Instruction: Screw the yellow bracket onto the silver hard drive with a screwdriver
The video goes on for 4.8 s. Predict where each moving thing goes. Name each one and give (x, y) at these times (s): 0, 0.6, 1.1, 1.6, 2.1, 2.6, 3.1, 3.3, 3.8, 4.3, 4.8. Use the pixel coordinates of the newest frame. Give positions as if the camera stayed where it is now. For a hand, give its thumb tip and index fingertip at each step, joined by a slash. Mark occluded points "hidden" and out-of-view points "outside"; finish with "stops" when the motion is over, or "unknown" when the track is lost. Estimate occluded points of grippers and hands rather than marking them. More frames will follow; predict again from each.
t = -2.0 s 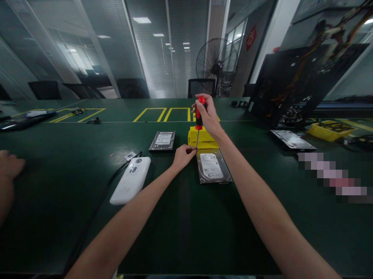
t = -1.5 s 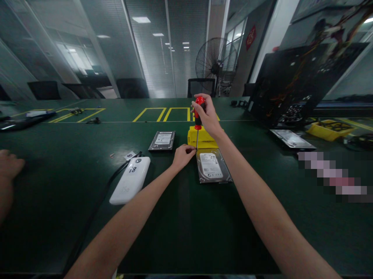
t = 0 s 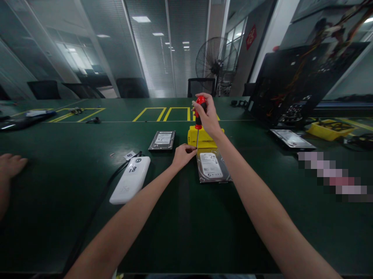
red and black screwdriver: (199, 122) (198, 121) (199, 122) (198, 121) (198, 122) (199, 121) (197, 122) (198, 122) (197, 124) (205, 116) (215, 111)
left hand: (196, 150)/(196, 150) (197, 149)/(197, 150) (196, 144)/(196, 152) (193, 140)/(196, 150) (193, 141)/(196, 151) (195, 142)/(196, 151) (195, 142)/(196, 151) (196, 146)/(196, 152) (197, 149)/(197, 148) (193, 149)/(195, 148) (192, 153)/(196, 148)
right hand: (195, 102)/(195, 96) (195, 103)/(196, 95) (196, 102)/(196, 96) (195, 103)/(196, 96) (196, 103)/(196, 96) (196, 102)/(196, 95) (195, 103)/(194, 96) (196, 103)/(196, 96) (193, 105)/(194, 99) (206, 95)/(205, 89) (218, 92)/(217, 80)

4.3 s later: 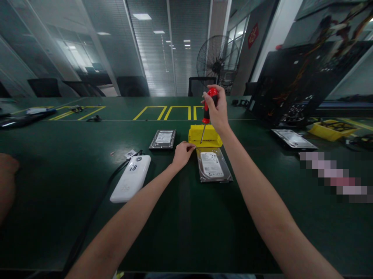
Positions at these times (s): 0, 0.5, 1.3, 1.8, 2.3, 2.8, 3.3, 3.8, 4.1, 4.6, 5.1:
red and black screwdriver: (207, 115) (217, 110) (227, 108) (234, 105) (231, 104) (233, 104) (236, 105) (236, 105) (236, 105) (232, 106) (228, 109)
small metal screw: hidden hidden hidden hidden (201, 199) (201, 200) hidden hidden hidden hidden (203, 180)
left hand: (194, 148)/(196, 147) (193, 152)/(197, 148) (195, 146)/(197, 142) (202, 171)/(205, 170) (195, 205)/(199, 196) (197, 199)/(201, 198) (200, 178)/(202, 177) (201, 179)/(203, 177) (201, 178)/(203, 177) (199, 178)/(203, 177) (201, 186)/(203, 177)
right hand: (208, 94)/(207, 87) (220, 90)/(219, 79) (232, 86)/(230, 75) (235, 75)/(240, 68) (227, 74)/(231, 64) (228, 74)/(231, 64) (232, 73)/(236, 63) (233, 74)/(235, 64) (230, 75)/(232, 65) (225, 76)/(228, 67) (225, 75)/(223, 66)

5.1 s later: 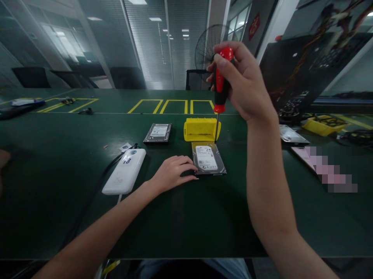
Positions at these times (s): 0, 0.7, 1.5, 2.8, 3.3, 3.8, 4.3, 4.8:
red and black screwdriver: (220, 99) (207, 136) (203, 137) stops
left hand: (194, 179)/(196, 171) (199, 176)/(195, 170) stops
right hand: (217, 61)/(216, 52) (212, 82)/(213, 105) (194, 96)/(202, 112) (193, 98)/(199, 113) stops

